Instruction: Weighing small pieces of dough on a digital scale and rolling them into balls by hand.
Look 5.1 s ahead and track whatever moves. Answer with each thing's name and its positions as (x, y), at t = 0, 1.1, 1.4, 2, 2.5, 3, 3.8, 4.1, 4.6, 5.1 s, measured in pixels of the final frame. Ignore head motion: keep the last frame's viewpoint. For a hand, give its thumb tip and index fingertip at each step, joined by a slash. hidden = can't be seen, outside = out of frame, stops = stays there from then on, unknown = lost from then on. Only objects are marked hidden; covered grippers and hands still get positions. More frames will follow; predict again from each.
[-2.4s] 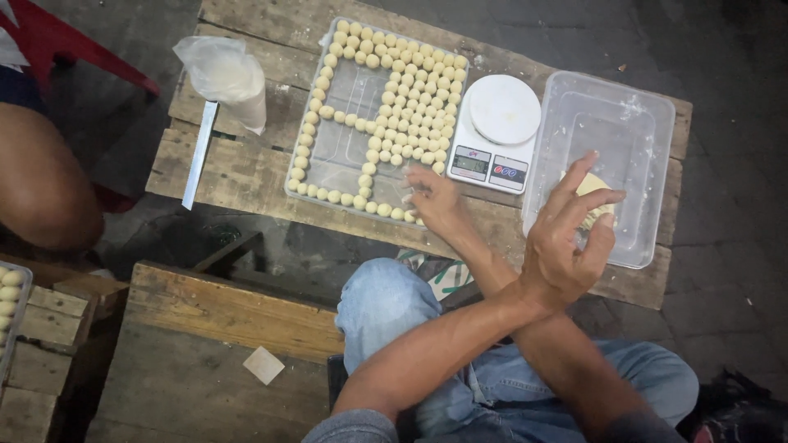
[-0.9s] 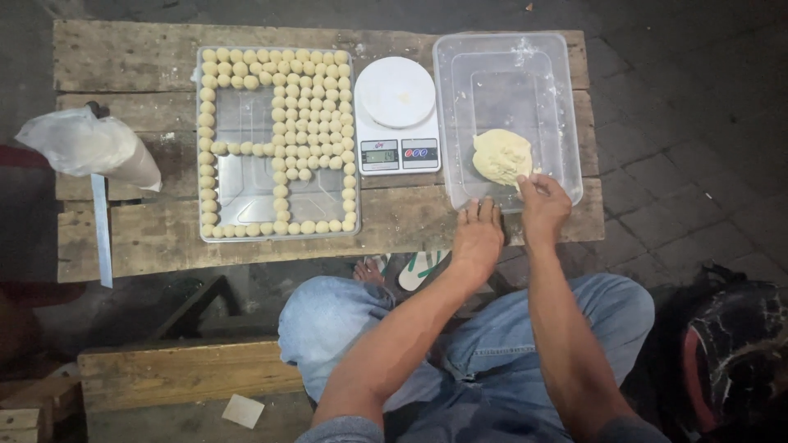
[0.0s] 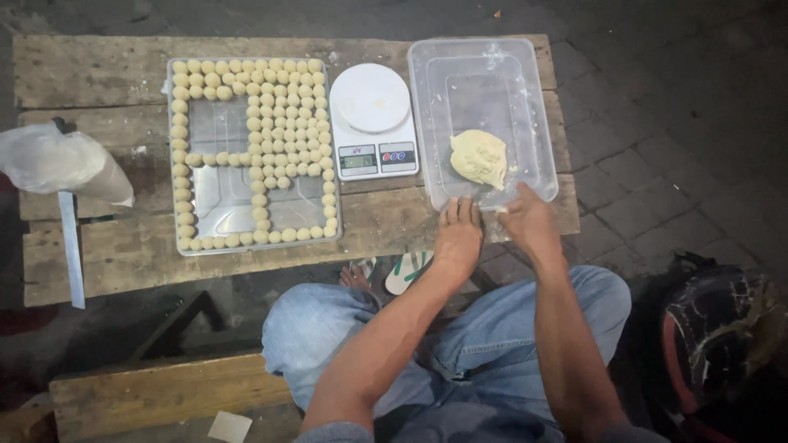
small pale yellow dough piece: (502, 210) (370, 93) (364, 77) stops
small pale yellow dough scrap: hidden hidden hidden hidden hidden hidden hidden (491, 128) (451, 154) (509, 115)
left hand: (459, 246)/(470, 205) (485, 266)/(480, 267) (484, 268)/(481, 276) (451, 237)/(450, 243) (444, 286)/(435, 278) (490, 375)/(485, 361) (404, 132)/(403, 133) (403, 139)/(405, 140) (453, 160)/(448, 146) (454, 166)/(449, 157)
right hand: (502, 220)/(514, 185) (389, 102)/(375, 89) (402, 98)/(400, 89) (568, 220)/(566, 218) (758, 347)/(751, 339) (763, 208)/(772, 201) (475, 145)/(484, 137) (496, 129)/(499, 121) (457, 158)/(454, 154) (519, 118)/(518, 122)

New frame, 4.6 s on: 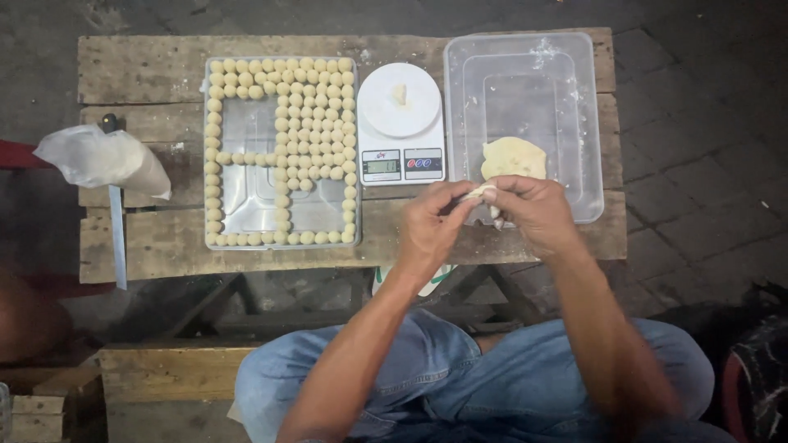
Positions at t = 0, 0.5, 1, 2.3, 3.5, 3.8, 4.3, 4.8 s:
small pale yellow dough piece: (400, 94) (400, 94) (400, 94) (400, 94) (388, 92) (385, 91) (476, 190) (475, 187)
small pale yellow dough scrap: (483, 191) (557, 150) (595, 134) (567, 140) (541, 154) (533, 157) hidden hidden
left hand: (480, 203)/(475, 188) (480, 210)/(477, 198) (526, 166)/(522, 161) (512, 171)/(521, 165) (392, 106)/(389, 96) (388, 97)/(388, 92) (486, 203)/(476, 182) (467, 184)/(475, 201)
right hand: (492, 193)/(492, 185) (568, 154)/(566, 159) (608, 139)/(603, 134) (578, 147)/(576, 138) (544, 157)/(547, 152) (533, 163)/(536, 155) (488, 189)/(492, 177) (479, 193)/(483, 185)

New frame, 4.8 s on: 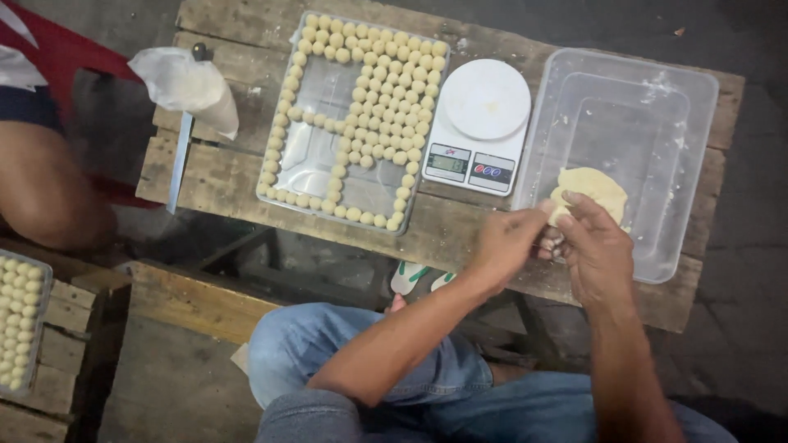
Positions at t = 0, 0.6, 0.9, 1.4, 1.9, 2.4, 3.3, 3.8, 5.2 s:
small pale yellow dough piece: (557, 209) hidden hidden hidden hidden hidden (543, 200) (372, 157) (404, 155)
left hand: (550, 206)/(552, 225) (548, 217)/(567, 216) (530, 218)/(571, 210) (570, 237)/(607, 227) (555, 207)/(582, 202) (570, 234)/(611, 245) (557, 209)/(553, 185) (378, 171)/(373, 148) (561, 263)/(573, 247)
right hand: (558, 217)/(565, 209) (553, 236)/(557, 200) (527, 300)/(531, 235) (579, 270)/(612, 210) (563, 289)/(576, 232) (566, 277)/(585, 210) (693, 225)/(678, 184) (660, 216)/(632, 197) (605, 228)/(631, 210)

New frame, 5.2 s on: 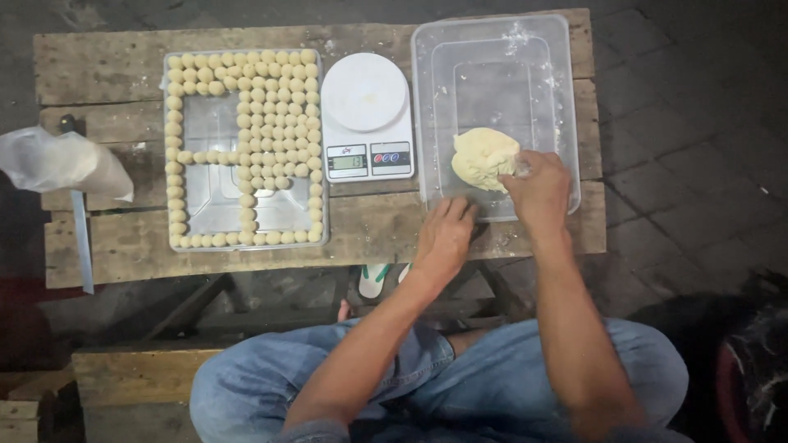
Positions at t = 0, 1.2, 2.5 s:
small pale yellow dough piece: (512, 166) (486, 173) (377, 109)
left hand: (471, 226)/(476, 208) (483, 193)/(470, 177) (468, 283)/(466, 267)
right hand: (501, 182)/(519, 159) (499, 178)/(502, 163) (501, 173)/(516, 153)

